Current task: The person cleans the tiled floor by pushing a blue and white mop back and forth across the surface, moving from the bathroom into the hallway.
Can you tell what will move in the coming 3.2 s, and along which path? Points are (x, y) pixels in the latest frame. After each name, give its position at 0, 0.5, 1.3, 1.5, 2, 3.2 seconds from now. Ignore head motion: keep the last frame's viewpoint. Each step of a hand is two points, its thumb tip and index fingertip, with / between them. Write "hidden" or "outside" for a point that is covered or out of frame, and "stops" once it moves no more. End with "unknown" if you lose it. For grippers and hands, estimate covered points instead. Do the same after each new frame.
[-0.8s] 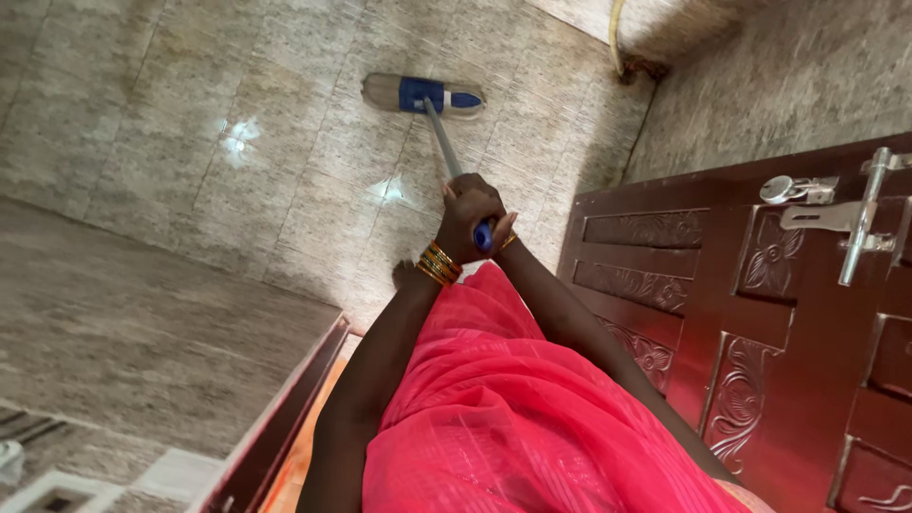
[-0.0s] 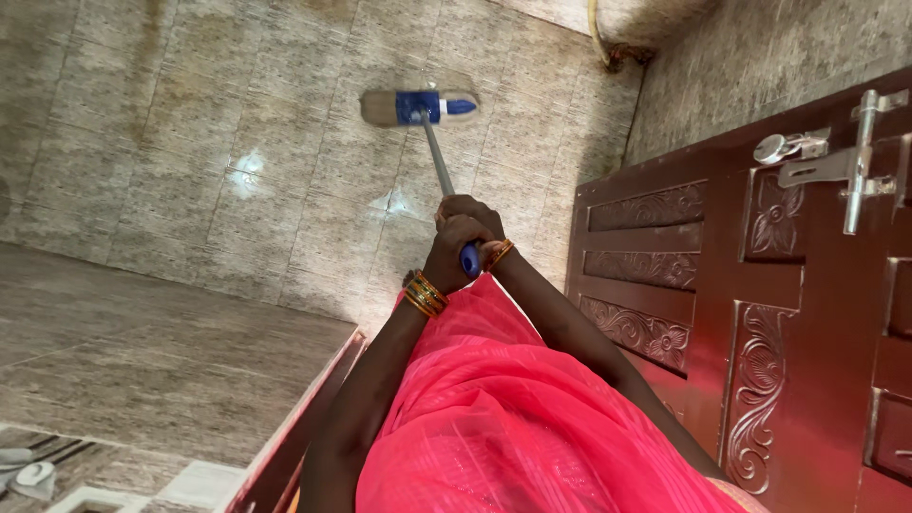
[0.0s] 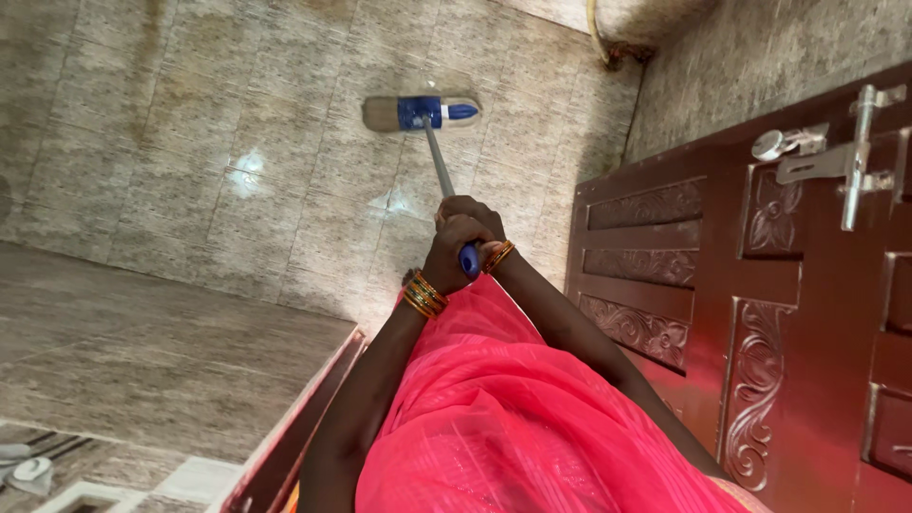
blue and white flat mop: (429, 131) (499, 187) (536, 166) (541, 165) (464, 179) (438, 230)
left hand: (500, 245)/(486, 241) (566, 286)/(561, 279) (533, 209)/(535, 209) (509, 203)/(508, 210) (427, 209)/(431, 219) (511, 180)/(492, 172)
right hand: (437, 219)/(443, 220) (488, 250)/(494, 252) (499, 227)/(504, 209) (510, 240)/(518, 212) (521, 267)/(520, 254) (475, 205)/(460, 178)

